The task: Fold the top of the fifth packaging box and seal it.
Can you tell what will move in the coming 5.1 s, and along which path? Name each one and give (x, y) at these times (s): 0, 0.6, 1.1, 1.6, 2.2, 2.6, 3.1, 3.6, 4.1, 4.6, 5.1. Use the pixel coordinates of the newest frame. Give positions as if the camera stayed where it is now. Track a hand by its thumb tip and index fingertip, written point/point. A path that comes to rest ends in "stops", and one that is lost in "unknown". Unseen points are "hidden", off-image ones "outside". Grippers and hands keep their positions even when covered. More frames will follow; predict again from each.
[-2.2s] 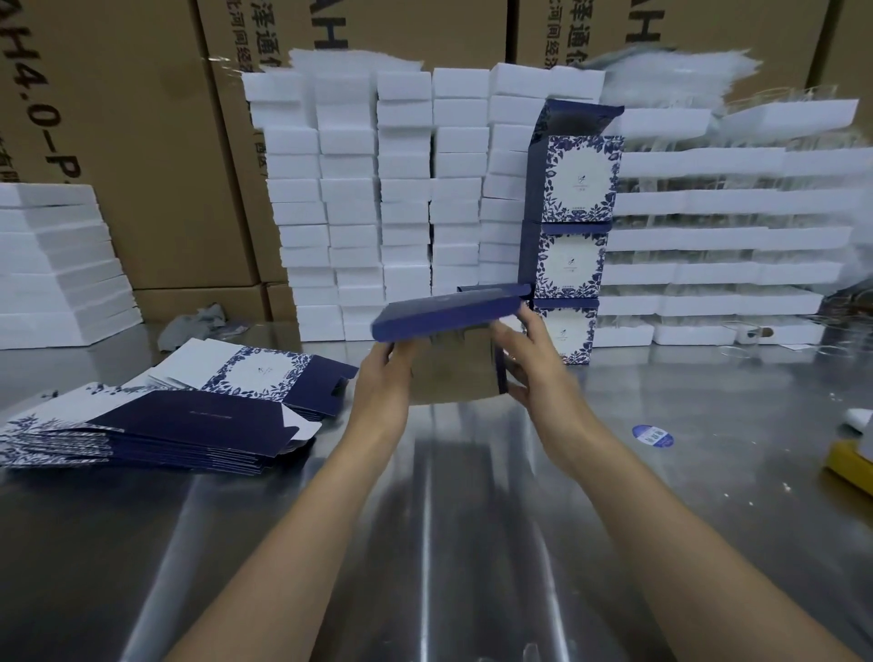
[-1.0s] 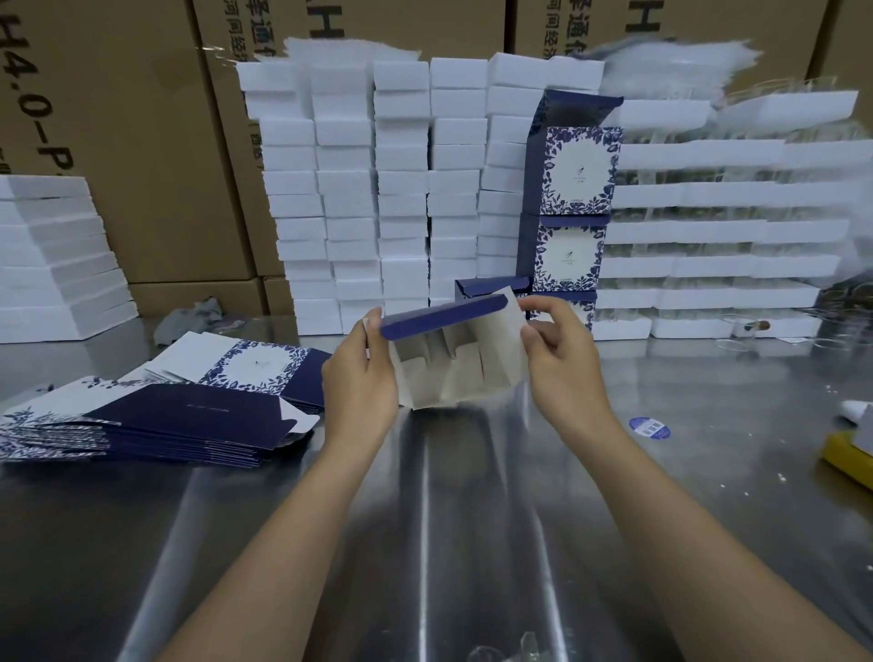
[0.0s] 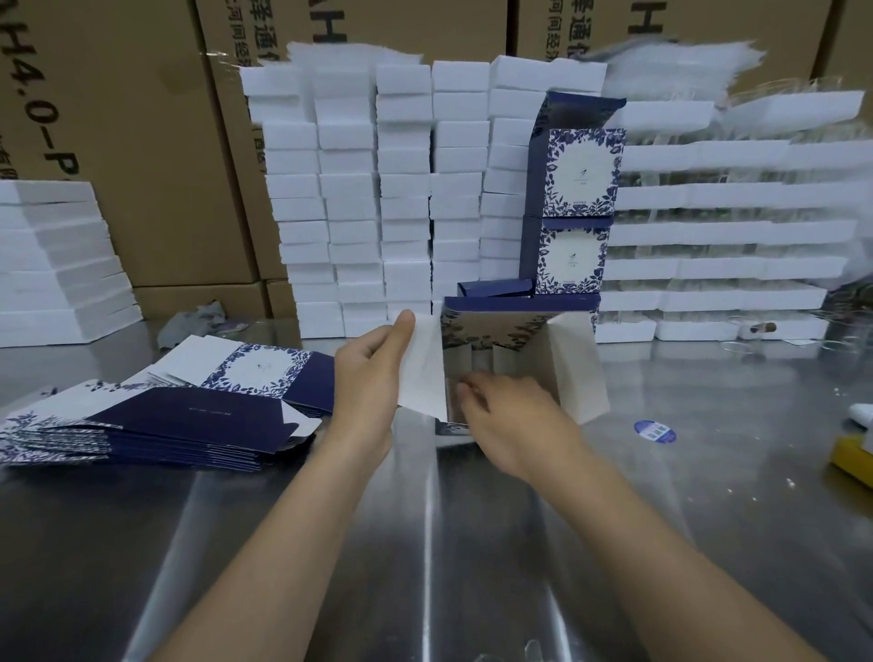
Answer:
navy and white floral packaging box: (494, 366) (505, 374) (502, 358) (487, 353) (440, 306) (486, 303) (479, 296) (448, 291) (451, 299) (458, 288) (455, 292)
left hand: (409, 309)/(421, 346) (442, 312)/(458, 343) (427, 322)/(422, 361) (450, 347)/(434, 329) (394, 351)/(395, 360) (428, 331)/(448, 354) (437, 349)/(447, 385) (411, 345)/(408, 378) (424, 353)/(413, 386) (434, 349)/(419, 386) (444, 351)/(430, 394)
right hand: (461, 383)/(464, 397) (471, 406)/(477, 418) (474, 333)/(476, 288) (485, 346)/(470, 323) (407, 374)/(424, 439) (456, 340)/(452, 386) (455, 353)/(449, 387) (476, 367)/(473, 384) (475, 359)/(478, 381) (469, 355)/(465, 380) (448, 360)/(452, 400)

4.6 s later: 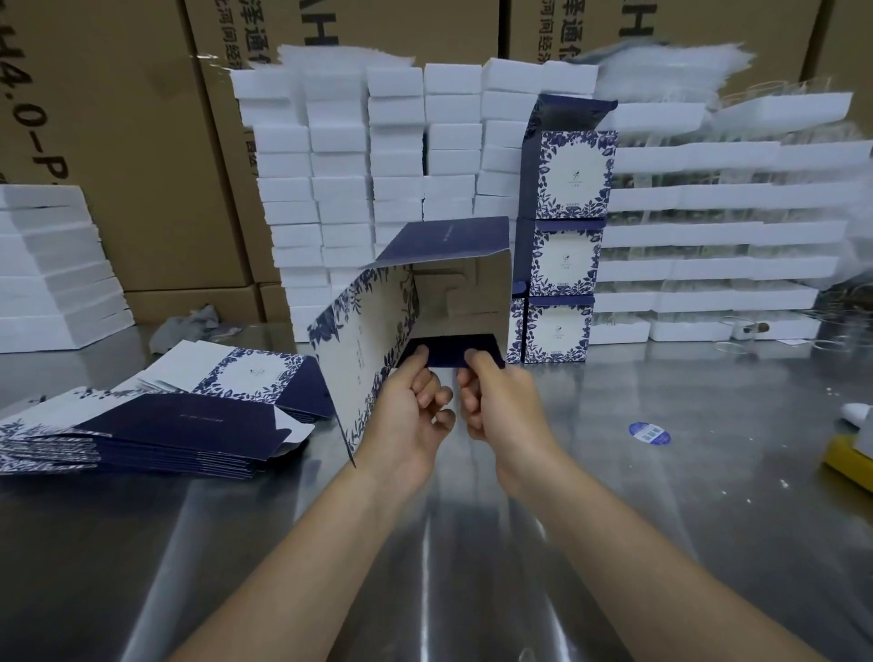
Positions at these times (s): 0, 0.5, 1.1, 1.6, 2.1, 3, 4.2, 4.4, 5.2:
navy and white floral packaging box: (450, 292) (447, 296) (411, 312) (443, 346) (473, 365) (493, 292) (458, 289) (462, 292) (415, 302)
left hand: (427, 353)/(411, 392) (437, 356)/(423, 399) (392, 365)/(393, 392) (406, 387)/(400, 395) (433, 338)/(410, 378) (449, 360)/(456, 384) (451, 354)/(451, 390) (458, 347)/(458, 393) (411, 345)/(439, 375)
right hand: (462, 359)/(458, 385) (441, 365)/(444, 406) (494, 342)/(502, 315) (483, 352)/(497, 302) (532, 393)/(528, 401) (489, 331)/(482, 370) (482, 338)/(486, 374) (490, 344)/(494, 378) (451, 382)/(440, 393)

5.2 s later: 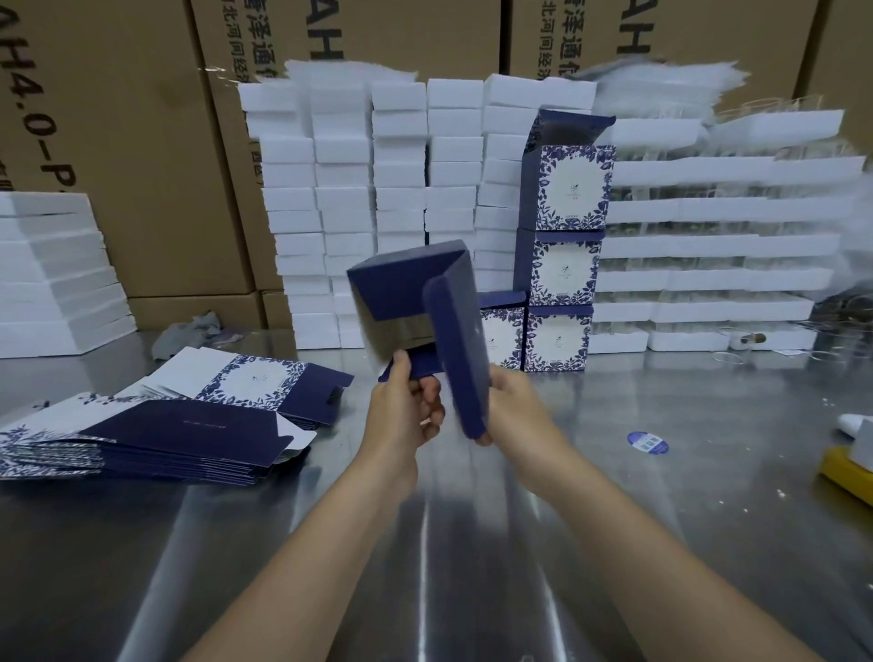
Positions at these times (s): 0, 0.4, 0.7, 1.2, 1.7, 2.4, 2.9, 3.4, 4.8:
navy and white floral packaging box: (417, 311) (446, 346) (451, 338) (449, 401) (452, 411) (451, 406) (449, 397) (456, 364) (457, 386)
left hand: (413, 354)/(440, 383) (404, 360)/(387, 403) (366, 316)/(398, 333) (411, 348)/(402, 347) (454, 382)/(455, 374) (443, 375)/(445, 370) (416, 373)/(419, 359) (423, 388)/(407, 321) (447, 392)/(451, 386)
right hand: (452, 391)/(441, 401) (501, 387)/(520, 332) (467, 350)/(492, 312) (482, 356)/(496, 337) (468, 375)/(460, 372) (470, 371)/(466, 366) (487, 373)/(484, 365) (497, 370)/(506, 324) (467, 396)/(467, 392)

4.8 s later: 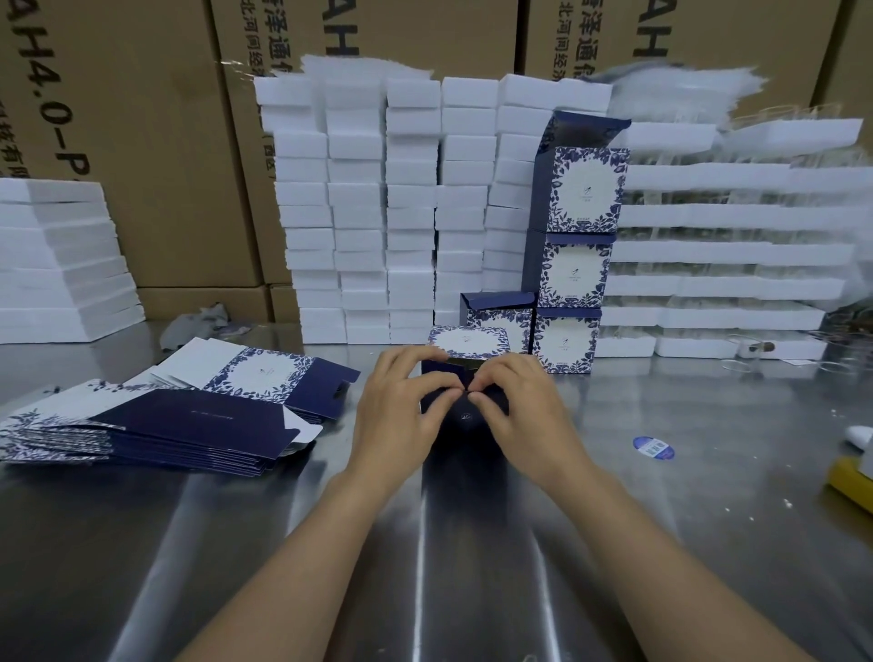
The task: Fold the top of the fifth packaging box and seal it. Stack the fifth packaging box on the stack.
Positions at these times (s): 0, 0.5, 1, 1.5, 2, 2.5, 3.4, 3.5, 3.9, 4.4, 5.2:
navy and white floral packaging box: (465, 385) (466, 385) (470, 386) (468, 381) (439, 385) (435, 387) (422, 368) (427, 367) (443, 387) (470, 238) (504, 268)
left hand: (455, 390)/(459, 384) (436, 378)/(440, 381) (435, 376)/(434, 361) (432, 377)/(428, 351) (409, 353)/(408, 331) (408, 337)/(399, 316) (431, 366)/(429, 328) (438, 362)/(434, 329) (454, 397)/(427, 339) (480, 236)/(445, 192) (504, 303)/(455, 253)
right hand: (475, 395)/(475, 391) (486, 388)/(487, 387) (509, 380)/(505, 386) (505, 382)/(514, 337) (477, 392)/(483, 362) (466, 374)/(478, 341) (439, 435)/(441, 414) (442, 432)/(443, 410) (471, 406)/(483, 365) (486, 429)/(486, 409) (476, 431)/(473, 419)

